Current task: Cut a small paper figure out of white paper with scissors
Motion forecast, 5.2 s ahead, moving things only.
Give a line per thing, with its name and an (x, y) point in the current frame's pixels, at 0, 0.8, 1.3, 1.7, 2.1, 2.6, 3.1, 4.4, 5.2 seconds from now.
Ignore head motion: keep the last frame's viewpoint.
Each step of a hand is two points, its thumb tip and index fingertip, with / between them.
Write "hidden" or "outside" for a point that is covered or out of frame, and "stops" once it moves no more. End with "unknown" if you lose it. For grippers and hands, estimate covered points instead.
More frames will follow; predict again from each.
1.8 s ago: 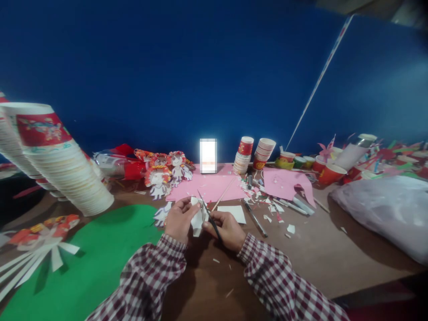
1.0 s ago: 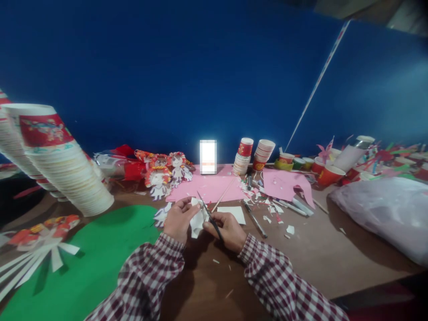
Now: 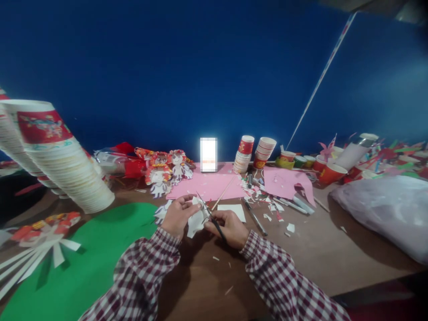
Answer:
white paper figure cutout: (197, 219) (196, 220) (196, 221) (195, 223) (192, 225) (191, 227) (191, 228) (197, 199) (193, 204)
left hand: (204, 204)/(196, 196) (203, 205)/(196, 196) (204, 207)/(198, 198) (203, 208)/(198, 197) (201, 211)/(198, 199) (201, 213)/(198, 202) (203, 216)/(201, 204) (201, 197)/(205, 201) (206, 203)/(202, 198)
right hand: (202, 227)/(208, 230) (202, 227)/(206, 232) (203, 227)/(204, 229) (204, 228)/(207, 231) (205, 231)/(213, 234) (205, 234)/(212, 236) (205, 235)/(211, 237) (203, 216)/(207, 218) (201, 221)/(201, 219)

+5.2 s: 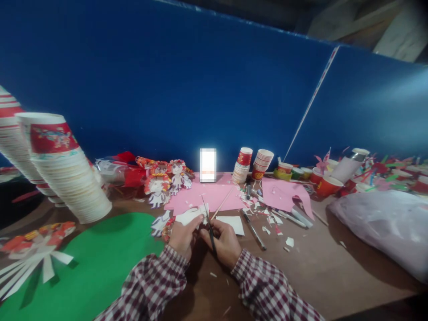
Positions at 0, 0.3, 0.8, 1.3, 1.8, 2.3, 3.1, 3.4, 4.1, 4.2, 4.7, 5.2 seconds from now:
black-handled scissors: (209, 226) (210, 226) (210, 226) (213, 223) (216, 221) (215, 221) (214, 222) (214, 222) (211, 223) (211, 223) (209, 226) (206, 228)
white paper figure cutout: (192, 215) (192, 214) (192, 215) (185, 211) (184, 210) (182, 208) (183, 203) (183, 203) (181, 203) stops
left hand: (205, 215)/(201, 209) (205, 215)/(202, 211) (205, 214)/(201, 212) (199, 211)/(190, 209) (197, 211)/(189, 212) (193, 210)/(187, 210) (192, 208)/(185, 208) (193, 208)/(187, 206) (191, 207)/(183, 205) (190, 207)/(182, 205) (185, 204)/(178, 204) (189, 205)/(181, 206)
right hand: (199, 233)/(199, 232) (199, 233)/(201, 233) (202, 232)/(203, 235) (204, 228)/(208, 232) (204, 223)/(210, 227) (204, 224)/(209, 228) (203, 227)/(209, 229) (204, 226)/(209, 228) (202, 231)/(206, 230) (202, 232)/(206, 230) (200, 239)/(204, 236) (197, 245)/(202, 241)

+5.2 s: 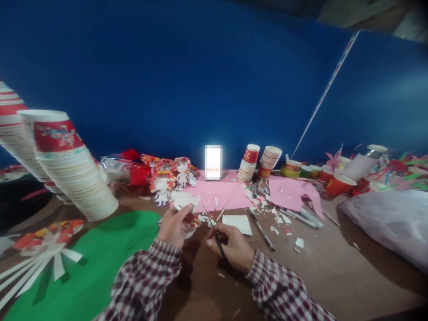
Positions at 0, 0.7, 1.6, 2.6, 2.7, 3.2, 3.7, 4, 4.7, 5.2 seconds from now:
white paper figure cutout: (185, 202) (196, 205) (200, 210) (200, 211) (200, 211) (200, 212) (200, 211) stops
left hand: (195, 205)/(188, 205) (203, 210)/(198, 207) (208, 213)/(202, 209) (210, 214)/(201, 211) (210, 214)/(201, 210) (210, 214)/(200, 212) (210, 214)/(201, 212) (210, 214)/(202, 210) (208, 213)/(202, 209) (206, 213)/(201, 206)
right hand: (205, 245)/(209, 241) (207, 240)/(211, 241) (208, 237)/(212, 236) (209, 235)/(210, 235) (209, 235)/(210, 235) (208, 236)/(208, 234) (209, 236)/(210, 235) (208, 238)/(214, 237) stops

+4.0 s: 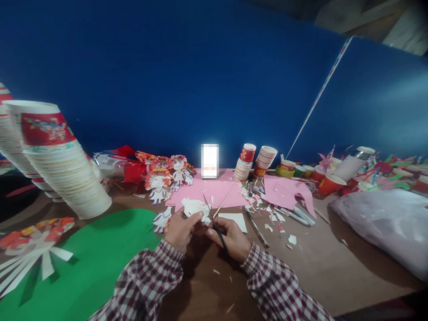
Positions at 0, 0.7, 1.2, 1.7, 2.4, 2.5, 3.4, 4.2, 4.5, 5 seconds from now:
left hand: (207, 211)/(198, 207) (204, 211)/(198, 207) (203, 211)/(197, 204) (203, 210)/(195, 204) (201, 209)/(193, 202) (201, 210)/(193, 202) (202, 211)/(193, 203) (204, 211)/(195, 202) (202, 210)/(195, 202) (195, 203)/(192, 202)

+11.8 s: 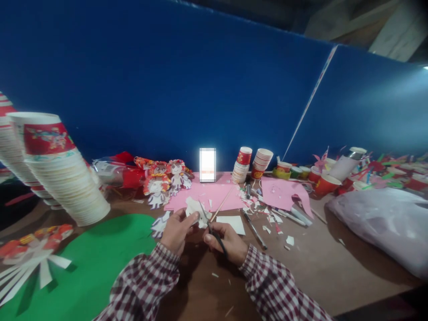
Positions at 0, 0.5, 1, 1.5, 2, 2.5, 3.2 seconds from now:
left hand: (202, 212)/(197, 209) (204, 214)/(195, 212) (205, 214)/(202, 215) (205, 215)/(202, 218) (206, 215)/(203, 215) (207, 216)/(206, 216) (209, 216)/(207, 213)
right hand: (204, 238)/(207, 242) (204, 237)/(206, 240) (205, 236)/(204, 238) (203, 237)/(207, 238) (204, 236)/(201, 234) stops

